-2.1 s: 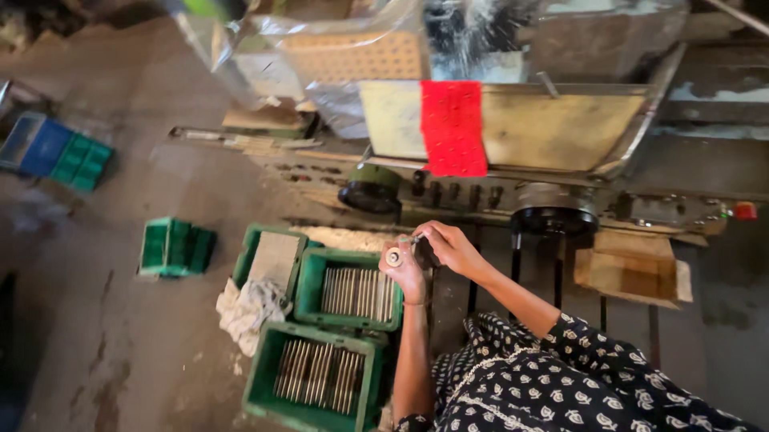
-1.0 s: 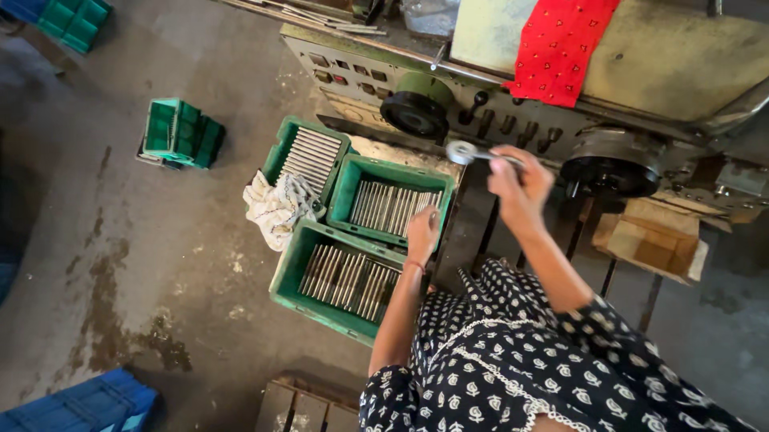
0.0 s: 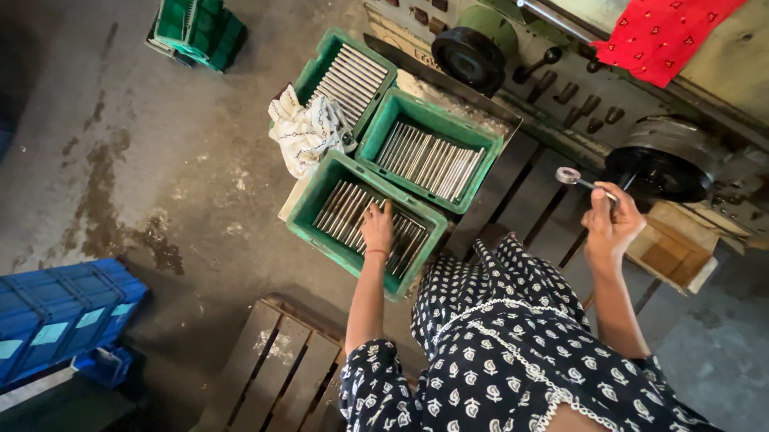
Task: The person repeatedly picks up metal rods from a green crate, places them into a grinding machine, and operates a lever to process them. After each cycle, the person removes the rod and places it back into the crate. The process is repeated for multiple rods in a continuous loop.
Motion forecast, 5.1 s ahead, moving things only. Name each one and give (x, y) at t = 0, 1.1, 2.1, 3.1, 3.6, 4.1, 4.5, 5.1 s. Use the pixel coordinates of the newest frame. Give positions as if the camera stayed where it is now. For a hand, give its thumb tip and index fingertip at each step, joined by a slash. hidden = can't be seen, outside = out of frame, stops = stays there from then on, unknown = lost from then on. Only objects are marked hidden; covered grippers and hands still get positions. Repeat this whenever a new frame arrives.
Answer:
steel rod: (376, 224) (525, 206) (705, 229) outside outside outside (577, 128) (706, 58)
ring-shaped metal drive dog with screw: (574, 178) (545, 167) outside outside outside outside (590, 82) (752, 2)
left hand: (384, 220)/(387, 202) (538, 179)/(538, 154) outside/(768, 205) outside outside outside (583, 72)/(587, 80) (764, 7)/(760, 6)
right hand: (598, 191)/(598, 187) (574, 184)/(575, 172) outside outside outside outside outside outside

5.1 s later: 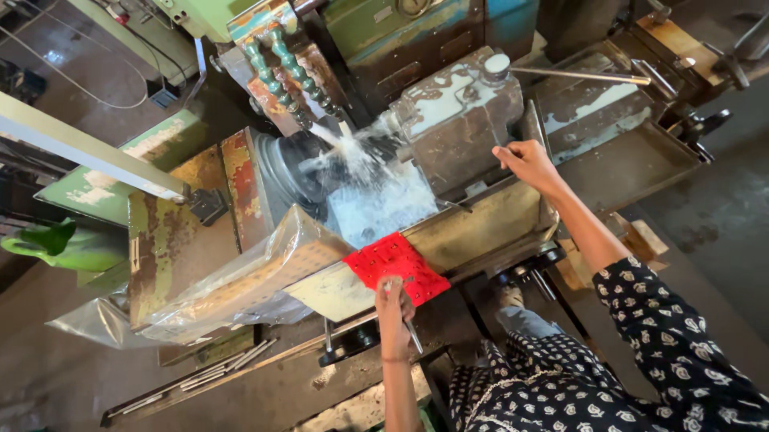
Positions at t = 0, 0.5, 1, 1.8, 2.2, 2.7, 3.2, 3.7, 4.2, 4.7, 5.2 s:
steel rod: (407, 324) (371, 188) (363, 171) (362, 173) (360, 169) (364, 165) (358, 145) (341, 149) (342, 149) (343, 142) (343, 142)
steel rod: hidden hidden hidden hidden (341, 142) (352, 148) (353, 150) (340, 156) (341, 153) (344, 152) (350, 215)
ring-shaped metal drive dog with screw: (390, 286) hidden hidden hidden hidden hidden (333, 144) (317, 158) stops
ring-shaped metal drive dog with screw: hidden hidden hidden hidden (317, 155) (326, 152) (326, 152) (318, 168) (320, 164) (319, 162) (344, 210)
long steel lever: (580, 74) (573, 70) (564, 71) (563, 69) (562, 67) (563, 63) (559, 61) (560, 62) stops
left hand: (397, 281)/(396, 281) (348, 154)/(349, 165) (335, 140)/(338, 140) (336, 147)/(341, 146) (336, 147)/(333, 146) (342, 139)/(343, 142) (343, 137)/(336, 139) (328, 146)/(318, 151) (327, 141)/(318, 146) (323, 137)/(319, 143) (364, 203)/(365, 214)
right hand: (496, 149)/(505, 167) (566, 69)/(580, 81) (601, 51)/(619, 72) (609, 52)/(616, 69) (606, 50)/(617, 68) (612, 50)/(621, 64) (614, 44)/(620, 56) (607, 54)/(619, 70) (614, 61)/(620, 82) (637, 75)/(641, 75) (603, 220)/(601, 224)

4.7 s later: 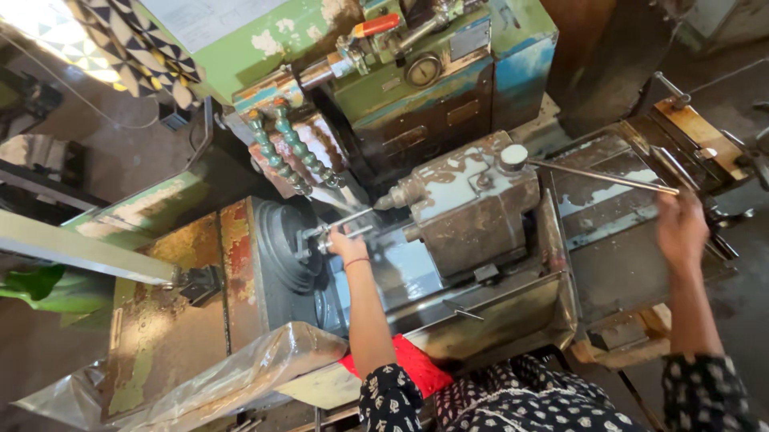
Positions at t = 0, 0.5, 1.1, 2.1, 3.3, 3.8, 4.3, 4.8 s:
steel rod: (351, 235) (356, 332) outside outside outside outside outside outside
ring-shaped metal drive dog with screw: (324, 245) (350, 327) outside outside outside outside outside outside
left hand: (330, 219)/(325, 225) (372, 319)/(372, 331) outside outside outside outside outside outside
right hand: (668, 196)/(671, 194) (628, 335)/(626, 338) (599, 370)/(600, 376) outside outside outside outside outside

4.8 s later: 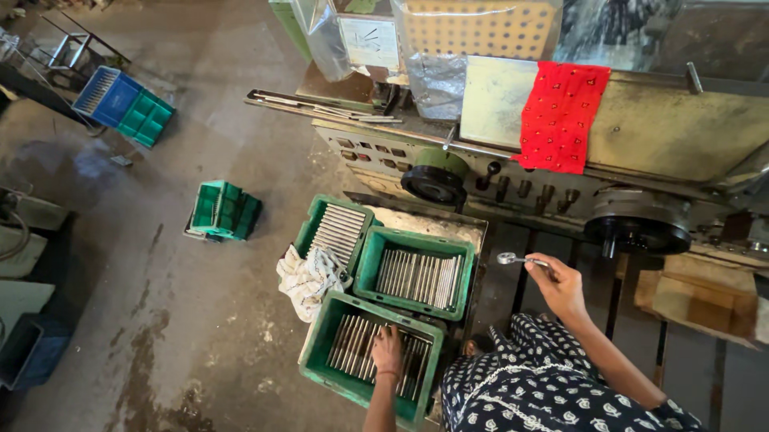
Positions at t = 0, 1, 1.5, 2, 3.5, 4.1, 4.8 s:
steel rod: (387, 353) (516, 266) (584, 258) (661, 235) (567, 228) (563, 237) (583, 185)
ring-shaped metal drive dog with screw: (512, 258) (524, 231) (590, 237) (669, 209) (584, 185) (570, 193) (593, 169)
left hand: (392, 335)/(392, 321) (522, 240)/(516, 219) (607, 237)/(598, 228) (687, 211)/(680, 207) (589, 182)/(584, 189) (580, 193)/(577, 195) (617, 162)/(605, 165)
right hand: (529, 267)/(529, 258) (550, 240)/(546, 231) (642, 228)/(635, 245) (741, 211)/(716, 228) (607, 201)/(613, 188) (594, 209)/(603, 194) (625, 186)/(634, 180)

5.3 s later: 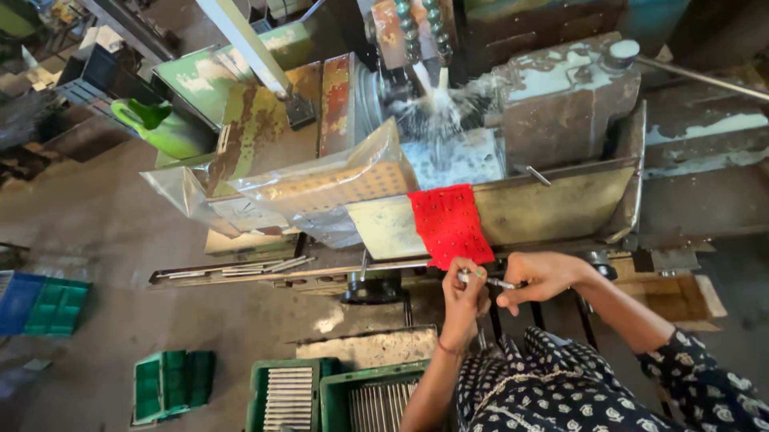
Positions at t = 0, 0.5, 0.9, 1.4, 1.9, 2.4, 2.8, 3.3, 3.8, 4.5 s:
steel rod: hidden hidden hidden hidden (443, 84) (447, 101) (444, 99) (431, 102) (432, 99) (446, 107)
steel rod: (473, 310) (497, 263) (487, 153) (462, 111) (456, 110) (457, 104) (454, 95) (438, 95) (438, 91) (441, 89)
ring-shaped metal drive dog with screw: hidden hidden hidden hidden (415, 93) (425, 86) (420, 95) (407, 108) (408, 104) (425, 89)
ring-shaped metal drive dog with screw: (472, 278) (499, 231) (483, 108) hidden hidden hidden (431, 89) (407, 98) stops
left hand: (481, 272)/(475, 274) (511, 223)/(503, 225) (486, 104)/(487, 116) (444, 73)/(448, 80) (445, 85)/(436, 82) (450, 80)/(439, 83) (447, 88)/(430, 89) (433, 91)/(414, 95) (431, 86)/(413, 91) (444, 89)/(441, 100)
right hand: (504, 305)/(519, 312) (529, 254)/(543, 263) (675, 98)/(674, 90) outside outside outside outside outside outside (701, 228)/(696, 239)

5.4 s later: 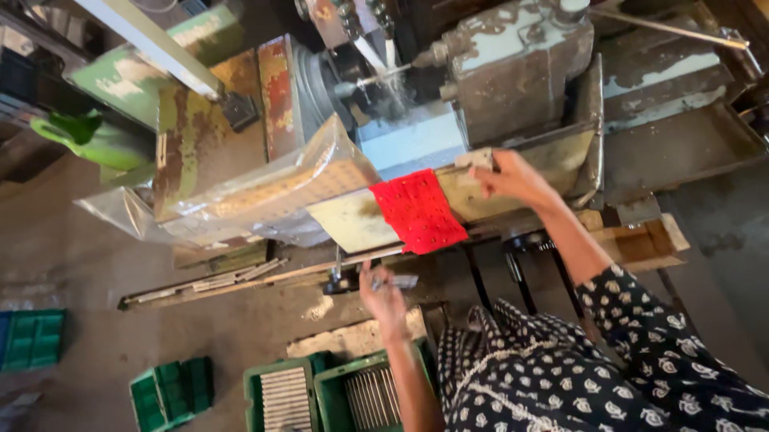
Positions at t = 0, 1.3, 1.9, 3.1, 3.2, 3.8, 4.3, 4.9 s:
steel rod: (394, 282) (487, 328) (434, 394) (375, 389) (372, 401) outside outside outside
ring-shaped metal drive dog with screw: (377, 283) (491, 316) (437, 380) (373, 386) (371, 396) outside outside outside
small metal wrench key: (475, 160) (504, 290) (455, 355) (490, 155) stops
left hand: (367, 273)/(370, 262) (451, 310)/(459, 319) (399, 380)/(403, 389) (386, 382)/(378, 388) (378, 393)/(372, 388) outside outside outside
right hand: (474, 172)/(474, 175) (502, 299)/(505, 291) (453, 375)/(456, 366) (484, 169)/(491, 159) (455, 250)/(453, 248) (379, 423)/outside outside outside

